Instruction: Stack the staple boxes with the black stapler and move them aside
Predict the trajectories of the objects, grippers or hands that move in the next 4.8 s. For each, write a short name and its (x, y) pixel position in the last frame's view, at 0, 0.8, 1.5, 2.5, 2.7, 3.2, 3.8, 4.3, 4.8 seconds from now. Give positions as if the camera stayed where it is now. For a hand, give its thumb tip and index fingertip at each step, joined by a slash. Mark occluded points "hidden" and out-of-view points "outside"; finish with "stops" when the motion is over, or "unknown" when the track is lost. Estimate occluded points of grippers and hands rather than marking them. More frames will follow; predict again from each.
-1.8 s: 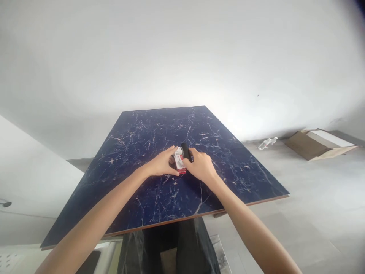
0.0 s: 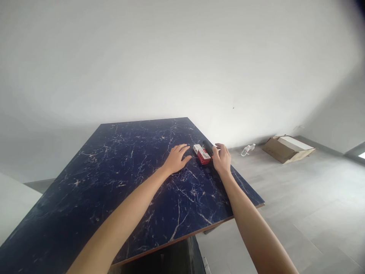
black stapler: (209, 149) (199, 150) (199, 150) (199, 150) (199, 150) (199, 150) (182, 149) (111, 161) (78, 172)
red and white staple box: (198, 148) (198, 148) (198, 148) (198, 148) (198, 148) (198, 148) (184, 151) (126, 161) (101, 162)
red and white staple box: (204, 155) (204, 155) (204, 155) (204, 155) (204, 155) (204, 155) (189, 158) (125, 172) (93, 176)
red and white staple box: (204, 161) (204, 161) (204, 161) (204, 161) (204, 161) (204, 161) (189, 165) (122, 181) (82, 187)
left hand: (191, 156)/(191, 147) (145, 177)/(147, 181) (144, 176)/(147, 179) (149, 176)/(150, 179) (148, 175)/(150, 179) (131, 169)/(135, 169) (128, 171)/(133, 170) (119, 165)/(123, 159) (99, 166)/(104, 162)
right hand: (215, 147)/(214, 145) (148, 175)/(154, 181) (146, 174)/(154, 179) (148, 174)/(155, 178) (149, 173)/(155, 177) (209, 140)/(215, 137) (194, 148)/(195, 153) (130, 159)/(136, 162) (114, 159)/(117, 157)

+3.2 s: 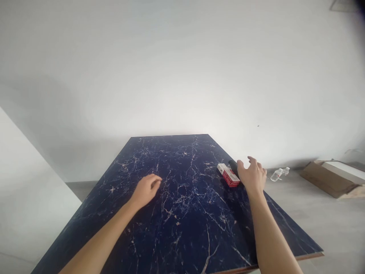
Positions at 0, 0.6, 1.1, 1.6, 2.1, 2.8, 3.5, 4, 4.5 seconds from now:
black stapler: (234, 167) (216, 168) (154, 172) (129, 179) (136, 180) (130, 183) (135, 185) (137, 189) (137, 189)
red and white staple box: (223, 168) (209, 169) (155, 173) (135, 171) (137, 169) (138, 170) (138, 170) (134, 169) (153, 172)
red and white staple box: (232, 177) (216, 177) (155, 184) (128, 183) (127, 180) (124, 176) hidden hidden (124, 179)
red and white staple box: (233, 184) (216, 185) (154, 192) (122, 193) (121, 193) (117, 190) stops
left hand: (160, 182)/(163, 182) (158, 183)/(161, 183) (150, 176)/(152, 171) (134, 175)/(137, 172) (136, 184)/(138, 176) (127, 178)/(131, 169) (132, 175)/(138, 170) (134, 172)/(138, 165) (148, 177)/(150, 169)
right hand: (239, 160)/(245, 157) (221, 167)/(221, 172) (160, 171)/(163, 175) (146, 170)/(147, 168) (156, 175)/(153, 166) (162, 177)/(157, 176) (160, 179)/(158, 175) (158, 173)/(156, 169) (155, 166)/(156, 175)

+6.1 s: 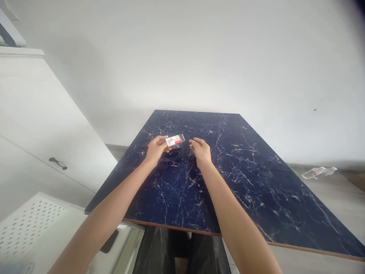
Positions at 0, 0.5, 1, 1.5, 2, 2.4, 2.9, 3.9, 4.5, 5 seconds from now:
red and white staple box: (175, 140) (179, 143) (176, 140) (172, 142) (173, 143) (173, 143) (174, 145) (164, 153) (164, 153) (175, 157)
red and white staple box: (154, 143) (154, 143) (154, 143) (154, 143) (154, 143) (154, 143) (154, 143) (155, 143) (164, 136) hidden
left hand: (171, 142)/(168, 139) (175, 144)/(173, 142) (167, 137)/(173, 138) (169, 140)/(172, 138) (169, 139)/(172, 138) (169, 139)/(172, 138) (174, 143)/(175, 142) (154, 144)/(153, 139) (161, 137)/(164, 133) (163, 145)/(165, 138)
right hand: (191, 140)/(192, 139) (189, 137)/(188, 137) (181, 141)/(182, 137) (181, 139)/(181, 139) (186, 139)/(183, 138) (183, 141)/(180, 140) (181, 144)/(179, 143) (178, 149)/(176, 148) (184, 145)/(184, 140) (183, 149)/(181, 146)

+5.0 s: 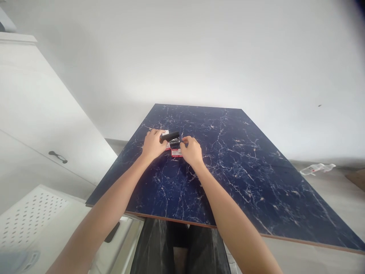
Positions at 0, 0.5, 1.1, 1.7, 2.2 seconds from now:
left hand: (163, 140)/(166, 132) (166, 144)/(166, 131) (163, 142)/(164, 137) (165, 138)/(166, 135) (173, 144)/(167, 131)

